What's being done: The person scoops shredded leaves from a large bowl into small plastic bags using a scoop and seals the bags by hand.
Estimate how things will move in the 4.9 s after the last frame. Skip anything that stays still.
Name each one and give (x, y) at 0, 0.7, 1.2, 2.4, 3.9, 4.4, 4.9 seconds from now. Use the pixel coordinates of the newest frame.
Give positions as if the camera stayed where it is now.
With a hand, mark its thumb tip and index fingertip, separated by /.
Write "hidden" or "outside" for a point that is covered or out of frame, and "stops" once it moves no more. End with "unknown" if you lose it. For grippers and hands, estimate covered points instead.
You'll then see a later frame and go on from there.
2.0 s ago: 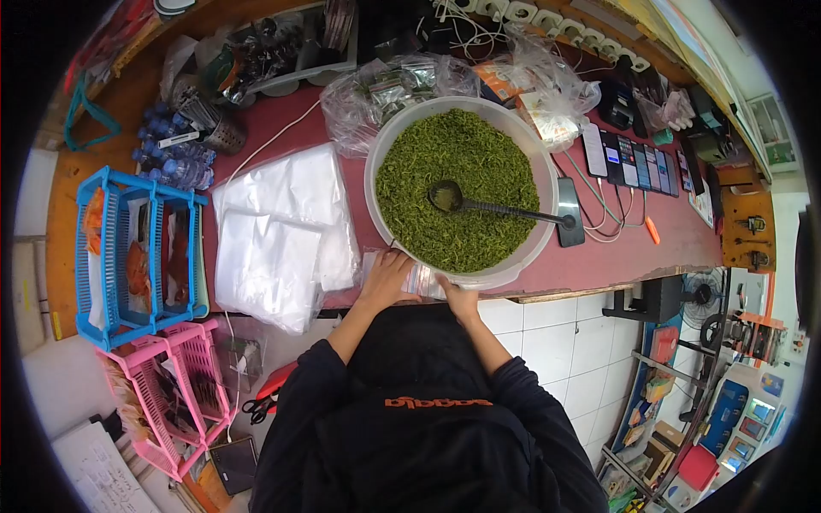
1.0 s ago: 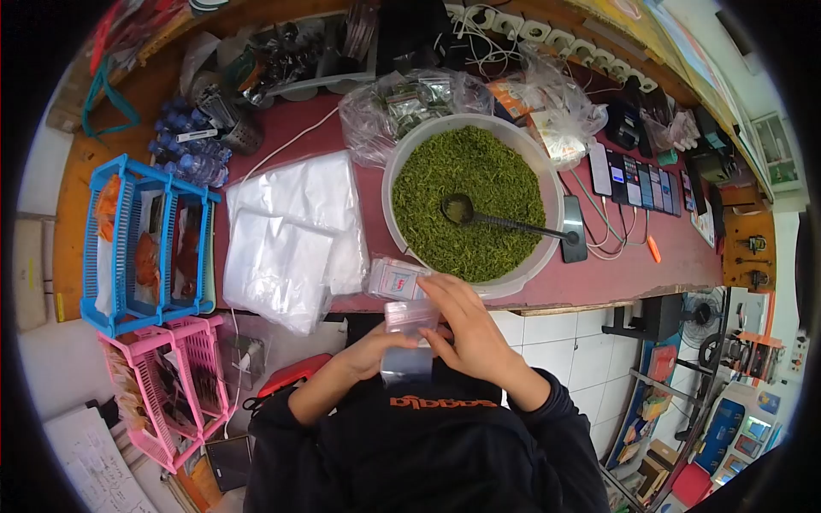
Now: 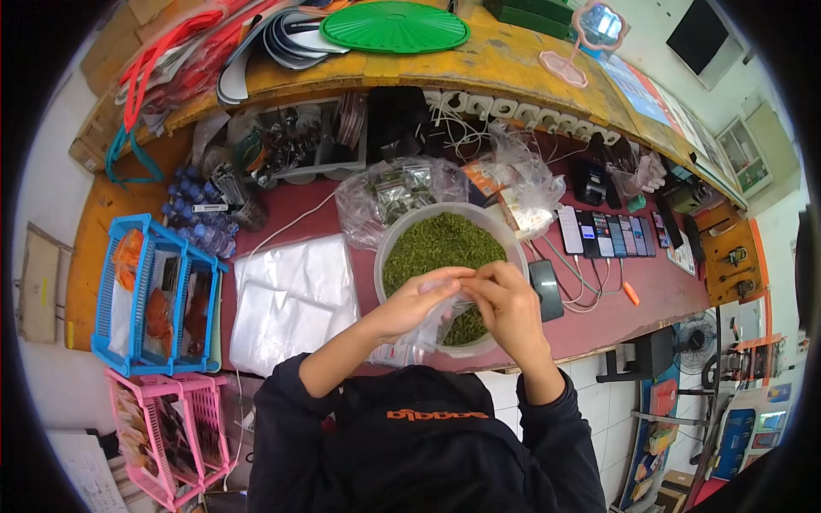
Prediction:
black long-handled scoop: (487, 294) (487, 294) (487, 294) (473, 286) (517, 296) (517, 289) (528, 260)
bunch of small pink-edged zip bags: (434, 314) (437, 312) (436, 307) (367, 267) (369, 265) (393, 261) (434, 268)
small clear zip bag: hidden (458, 296) (442, 265) (401, 255) (402, 250) (422, 251) (455, 259)
left hand: (459, 277)/(474, 275) (458, 302)/(451, 305) (458, 291)/(448, 295) (412, 278)/(400, 225) (415, 278)/(393, 219) (432, 274)/(414, 224) (464, 282)/(444, 241)
right hand: (471, 293)/(472, 285) (461, 299)/(464, 317) (463, 296)/(475, 300) (486, 291)/(475, 282) (514, 301)/(514, 303) (508, 293)/(510, 286) (530, 267)/(532, 265)

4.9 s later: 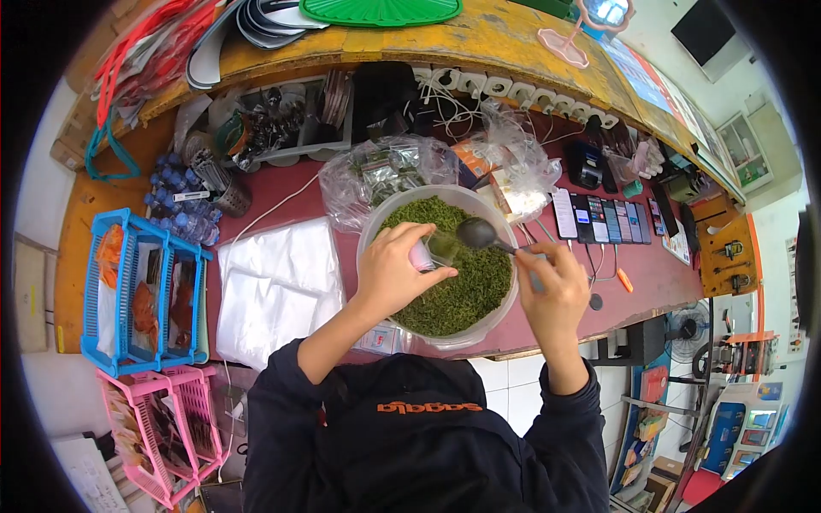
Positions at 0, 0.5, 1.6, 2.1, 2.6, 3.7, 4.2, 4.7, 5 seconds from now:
black long-handled scoop: (521, 255) (482, 253) (482, 253) (482, 253) (482, 253) (485, 263) (475, 284) (506, 269) (512, 260)
bunch of small pink-edged zip bags: (418, 258) (387, 259) (352, 252) (415, 273) (422, 298) (405, 279) (360, 258) (390, 253) (423, 256)
small clear zip bag: (441, 249) (427, 260) (416, 258) hidden hidden hidden hidden hidden hidden
small clear zip bag: hidden hidden hidden hidden (454, 276) (432, 269) (390, 248) (415, 246) (443, 254)
left hand: (451, 274)/(430, 228) (417, 259)/(409, 219) (390, 239)/(390, 236) (459, 248)/(467, 240) (455, 290)/(448, 283) (438, 288)/(432, 250) (403, 277)/(386, 222) (422, 272)/(409, 223) (454, 277)/(437, 231)
right hand: (522, 260)/(524, 258) (454, 269)/(452, 261) (477, 287)/(484, 288) (458, 260)/(463, 240) (448, 295)/(462, 298) (477, 282)/(482, 267) (472, 289)/(470, 291) (504, 275)/(508, 269) (515, 264)/(519, 263)

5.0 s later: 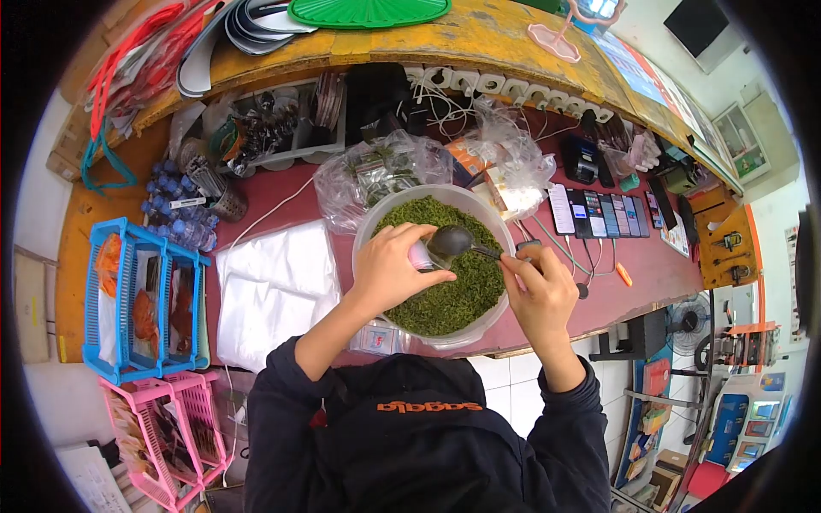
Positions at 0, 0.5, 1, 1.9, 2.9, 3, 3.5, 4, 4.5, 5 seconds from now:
black long-handled scoop: (503, 259) (467, 286) (467, 286) (467, 286) (467, 286) (469, 287) (476, 288) (456, 276) (475, 265) (488, 259)
bunch of small pink-edged zip bags: (417, 256) (392, 262) (389, 273) (408, 275) (412, 308) (406, 291) (412, 284) (356, 256) (360, 244) (365, 243)
small clear zip bag: (437, 254) (426, 252) (440, 278) hidden hidden hidden hidden hidden hidden hidden
small clear zip bag: hidden hidden hidden hidden (442, 275) (444, 274) (438, 275) (385, 247) (390, 236) (393, 235)
left hand: (448, 277)/(431, 231) (422, 261)/(407, 215) (427, 271)/(433, 265) (445, 247)/(453, 232) (435, 301)/(418, 297) (437, 295)/(423, 280) (442, 290)/(441, 252) (399, 272)/(379, 223) (407, 260)/(385, 213) (409, 259)/(388, 214)
right hand: (509, 263)/(513, 261) (444, 266)/(445, 253) (458, 280)/(464, 280) (450, 264)/(456, 251) (464, 280)/(477, 288) (467, 285)/(480, 292) (466, 285)/(471, 272) (460, 278)/(453, 273) (466, 270)/(467, 269) (482, 268)/(484, 260)

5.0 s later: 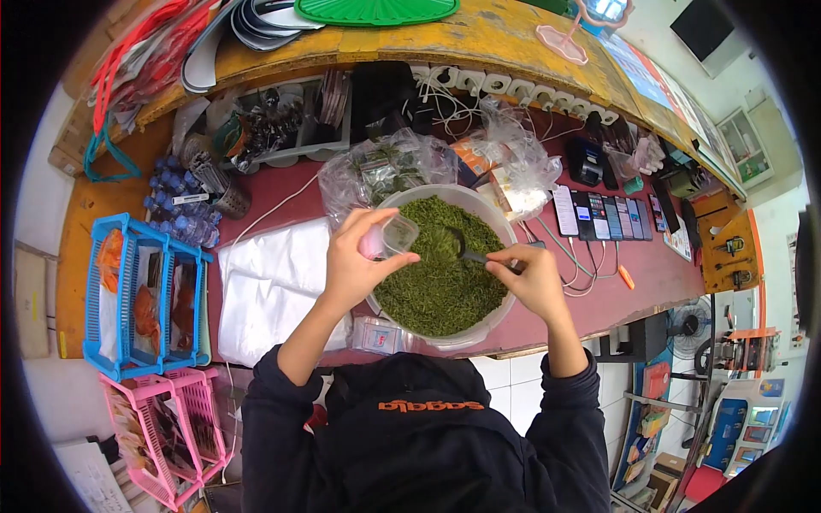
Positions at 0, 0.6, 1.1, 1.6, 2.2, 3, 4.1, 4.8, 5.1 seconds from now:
black long-handled scoop: (495, 262) (531, 258) (504, 263) (474, 268) (474, 268) (474, 268) (474, 268) (462, 248) (464, 275)
bunch of small pink-edged zip bags: (371, 242) (406, 246) (384, 255) (409, 278) (403, 232) (425, 304) (414, 284) (350, 255) (342, 250)
small clear zip bag: (399, 235) (434, 238) (432, 265) (441, 282) hidden hidden hidden hidden hidden
small clear zip bag: hidden hidden hidden hidden hidden (457, 296) (452, 285) (384, 236) (374, 232)
left hand: (414, 260)/(394, 214) (449, 263)/(428, 218) (419, 255)/(423, 248) (439, 274)/(440, 273) (438, 212)/(437, 194) (455, 295)/(448, 297) (430, 290)/(431, 258) (395, 261)/(379, 210) (386, 253)/(369, 204)
right hand: (488, 269)/(489, 262) (527, 265)/(534, 254) (463, 257)/(465, 246) (449, 280)/(455, 280) (460, 261)/(464, 251) (456, 291)/(465, 309) (479, 298)/(475, 287) (463, 258)/(453, 247) (458, 278)/(459, 272)

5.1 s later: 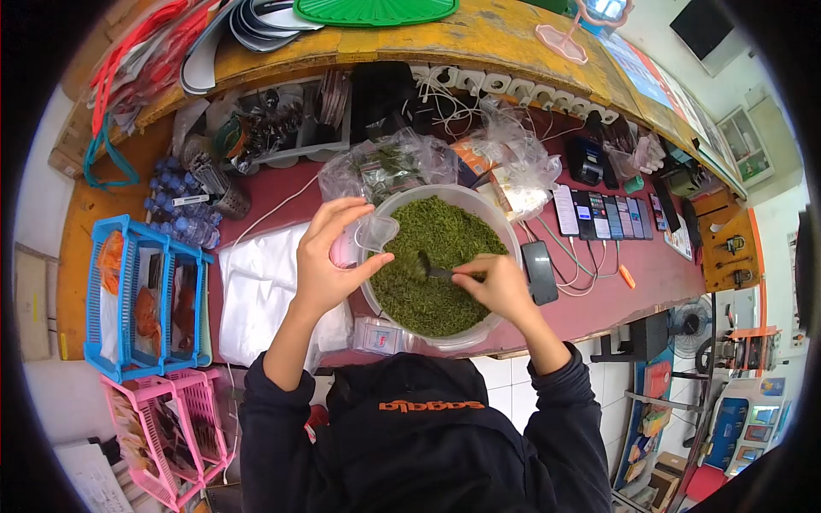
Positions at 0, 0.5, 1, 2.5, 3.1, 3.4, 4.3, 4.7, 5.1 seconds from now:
black long-handled scoop: (464, 276) (511, 261) (497, 304) (497, 304) (497, 304) (497, 304) (492, 290) (491, 286) (469, 295)
bunch of small pink-edged zip bags: (343, 251) (419, 254) (431, 266) (430, 289) (419, 290) (426, 300) (429, 290) (372, 262) (363, 258)
small clear zip bag: (375, 233) (441, 248) (445, 251) hidden hidden hidden hidden hidden hidden
small clear zip bag: hidden hidden hidden hidden (454, 267) (452, 266) (455, 281) (404, 251) (398, 247)
left hand: (386, 254)/(369, 206) (446, 270)/(431, 229) (449, 267)/(433, 213) (466, 265)/(476, 258) (452, 289)/(443, 286) (457, 296)/(450, 295) (449, 297)/(448, 266) (404, 272)/(399, 228) (403, 269)/(390, 223)
right hand: (459, 278)/(460, 272) (505, 261)/(508, 254) (449, 264)/(451, 254) (455, 270)/(462, 266) (455, 295)/(468, 298) (449, 300)/(457, 301) (473, 299)/(471, 284) (482, 288)/(473, 277) (457, 299)/(453, 293)

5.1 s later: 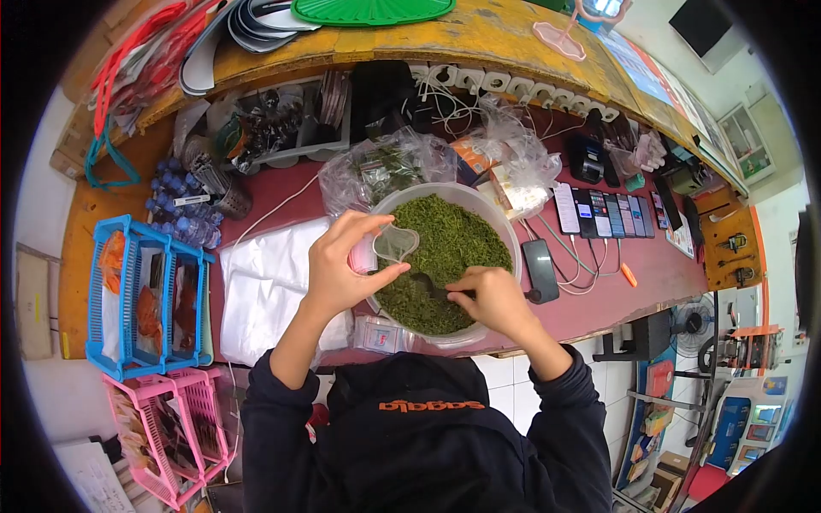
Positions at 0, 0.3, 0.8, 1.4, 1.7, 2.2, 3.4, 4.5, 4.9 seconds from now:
black long-handled scoop: (467, 292) (495, 273) (527, 263) hidden hidden hidden (480, 281) (470, 274) (467, 272)
bunch of small pink-edged zip bags: (361, 255) (374, 253) (405, 253) (381, 257) (400, 278) (371, 253) (423, 289) (439, 292) (356, 258)
small clear zip bag: (395, 244) (401, 245) (427, 244) (427, 273) (439, 283) (430, 271) hidden hidden hidden
small clear zip bag: hidden hidden hidden hidden hidden hidden (453, 285) (459, 280) (389, 243)
left hand: (400, 266)/(387, 220) (404, 267)/(393, 227) (435, 269)/(417, 230) (418, 257)/(423, 251) (435, 274)/(436, 268) (409, 236)/(412, 235) (456, 284)/(451, 286) (463, 299)/(464, 267) (398, 260)/(380, 221)
right hand: (455, 297)/(452, 291) (485, 278)/(484, 266) (514, 258)/(519, 249) (460, 265)/(460, 266) (451, 284)/(457, 283) (467, 286)/(470, 286) (456, 292)/(461, 292) (472, 293)/(469, 275) (464, 281)/(454, 269)

